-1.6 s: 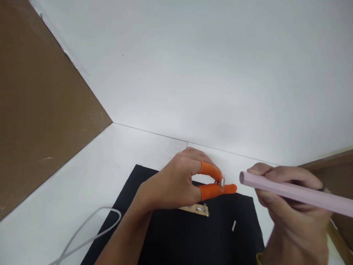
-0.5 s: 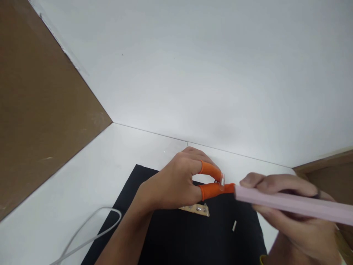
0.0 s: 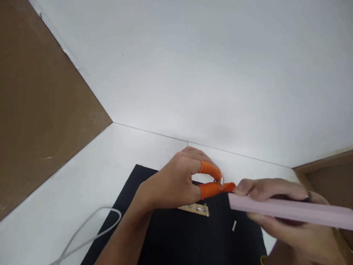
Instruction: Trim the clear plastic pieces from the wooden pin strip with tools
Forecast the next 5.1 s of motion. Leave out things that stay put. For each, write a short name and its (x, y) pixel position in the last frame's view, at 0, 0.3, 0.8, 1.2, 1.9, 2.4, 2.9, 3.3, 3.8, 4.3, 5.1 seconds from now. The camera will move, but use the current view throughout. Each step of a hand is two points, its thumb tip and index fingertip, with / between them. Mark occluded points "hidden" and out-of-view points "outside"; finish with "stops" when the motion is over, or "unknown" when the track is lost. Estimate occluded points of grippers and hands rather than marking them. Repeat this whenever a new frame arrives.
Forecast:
pink pen-shaped tool: (292, 211) (295, 197) (294, 199) (293, 203) (293, 205) (294, 202) (291, 203) (249, 174) (247, 193) (246, 196) (245, 197)
small clear plastic piece: (221, 180) (219, 183) (218, 182) (219, 182) (218, 181) (219, 182) (211, 175) (178, 195) (175, 206) (174, 203) (174, 203)
left hand: (226, 190)/(223, 186) (226, 194)/(221, 190) (224, 192)/(221, 188) (225, 192)/(221, 189) (224, 192)/(220, 188) (225, 192)/(221, 189) (218, 182)/(212, 178) (182, 197)/(180, 195) (174, 210)/(176, 206) (176, 220)/(175, 202) (181, 213)/(181, 206)
right hand: (243, 202)/(256, 197) (251, 190)/(266, 185) (249, 194)/(263, 190) (243, 197)/(254, 194) (249, 196)/(264, 192) (246, 195)/(260, 191) (245, 199)/(256, 193) (231, 177)/(232, 171) (233, 192)/(233, 187) (238, 194)/(233, 190) (235, 194)/(231, 191)

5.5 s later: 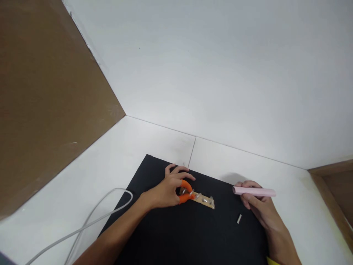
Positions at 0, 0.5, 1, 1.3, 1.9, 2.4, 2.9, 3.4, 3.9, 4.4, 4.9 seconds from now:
pink pen-shaped tool: (254, 191) (254, 192) (254, 191) (254, 192) (301, 197) outside (343, 215) (337, 212) (329, 207) (325, 190) (331, 189)
small clear plastic piece: (191, 194) (192, 194) (191, 193) (190, 186) (223, 172) (246, 170) (237, 175) (240, 182) (236, 183) stops
left hand: (189, 195)/(190, 196) (189, 194)/(190, 195) (189, 191)/(189, 193) (187, 188)/(188, 189) (223, 175)/(224, 173) (244, 168)/(249, 170) (238, 179)/(238, 181) (239, 183)/(243, 187) (235, 186)/(237, 189) (232, 185)/(233, 188) (232, 187)/(233, 188)
right hand: (244, 189)/(240, 186) (243, 189)/(239, 186) (243, 189)/(240, 186) (244, 189)/(240, 186) (275, 192)/(272, 183) (292, 192)/(323, 183) (269, 204)/(297, 197) (270, 196)/(295, 187) (283, 198)/(309, 191) (280, 183)/(310, 182) (285, 185)/(319, 182)

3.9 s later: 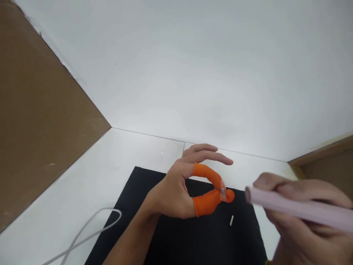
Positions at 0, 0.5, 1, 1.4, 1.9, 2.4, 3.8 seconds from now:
pink pen-shaped tool: (301, 208) (296, 190) (300, 189) (301, 193) (294, 203) (296, 198) (294, 204)
left hand: (221, 195)/(222, 199) (219, 195)/(219, 198) (219, 197)/(219, 199) (219, 196)/(221, 198) (217, 195)/(216, 194) (221, 197)/(220, 195) (223, 194)/(224, 196)
right hand: (264, 203)/(283, 194) (260, 187)/(284, 184) (265, 188)/(290, 184) (261, 189)/(285, 183) (260, 206)/(287, 196) (255, 199)/(281, 188) (254, 202)/(270, 194)

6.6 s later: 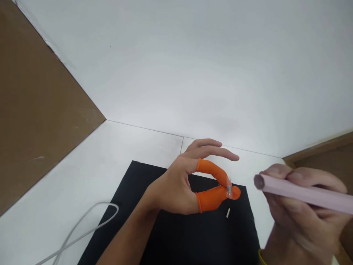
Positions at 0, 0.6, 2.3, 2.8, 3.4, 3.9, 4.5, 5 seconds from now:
pink pen-shaped tool: (305, 194) (305, 192) (303, 195) (302, 201) (305, 198) (301, 199) (299, 234) (297, 224)
right hand: (273, 198)/(296, 185) (265, 191)/(289, 181) (270, 191)/(291, 184) (259, 197)/(279, 186) (276, 203)/(296, 191) (262, 200)/(287, 190) (263, 226)/(279, 217) (256, 219)/(280, 207)

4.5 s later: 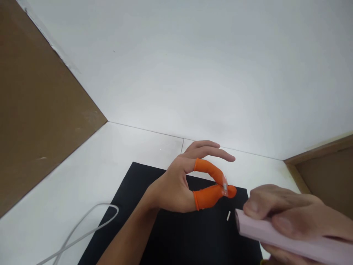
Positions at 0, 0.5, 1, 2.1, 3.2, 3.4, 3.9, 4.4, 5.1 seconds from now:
pink pen-shaped tool: (295, 240) (294, 230) (294, 229) (293, 217) (293, 221) (293, 221) (295, 206) (298, 195) (252, 190)
small clear plastic piece: (225, 188) (226, 189) (226, 188) (224, 189) (224, 187) (225, 187) (225, 188) (214, 183) (183, 206)
left hand: (224, 194)/(223, 196) (225, 195)/(225, 197) (225, 193)/(224, 195) (224, 196)/(223, 197) (223, 193)/(223, 195) (223, 193)/(223, 195) (223, 193)/(223, 195) (212, 186)/(213, 190) (179, 211)/(180, 211)
right hand: (261, 231)/(276, 223) (255, 224)/(277, 214) (257, 222)/(279, 214) (259, 216)/(281, 207) unknown

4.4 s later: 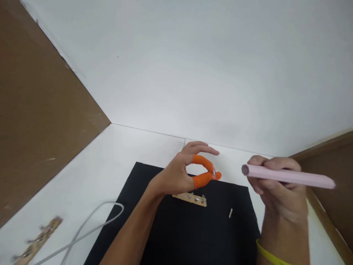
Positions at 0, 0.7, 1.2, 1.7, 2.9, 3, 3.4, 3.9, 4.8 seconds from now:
pink pen-shaped tool: (288, 177) (253, 184) (245, 186) (244, 186) (243, 186) (243, 186) (242, 193) (241, 219) (234, 236)
wooden pin strip: (190, 198) (190, 198) (190, 198) (190, 198) (194, 200) (194, 201) (194, 209) (195, 210) (192, 205)
small clear plastic piece: (214, 173) (186, 200) (185, 197) (184, 197) hidden hidden hidden hidden hidden
left hand: (212, 176)/(213, 178) (182, 205)/(183, 204) (184, 206)/(184, 201) (186, 215)/(185, 197) (194, 210)/(190, 200) (193, 209)/(190, 200) (194, 212)/(189, 203) (197, 212)/(188, 205) (191, 216)/(189, 202)
right hand: (256, 177)/(264, 167) (240, 180)/(237, 176) (233, 183)/(231, 179) (232, 184)/(230, 180) (231, 185)/(229, 180) (231, 185)/(229, 180) (232, 192)/(227, 188) (230, 231)/(227, 222) (223, 253)/(220, 242)

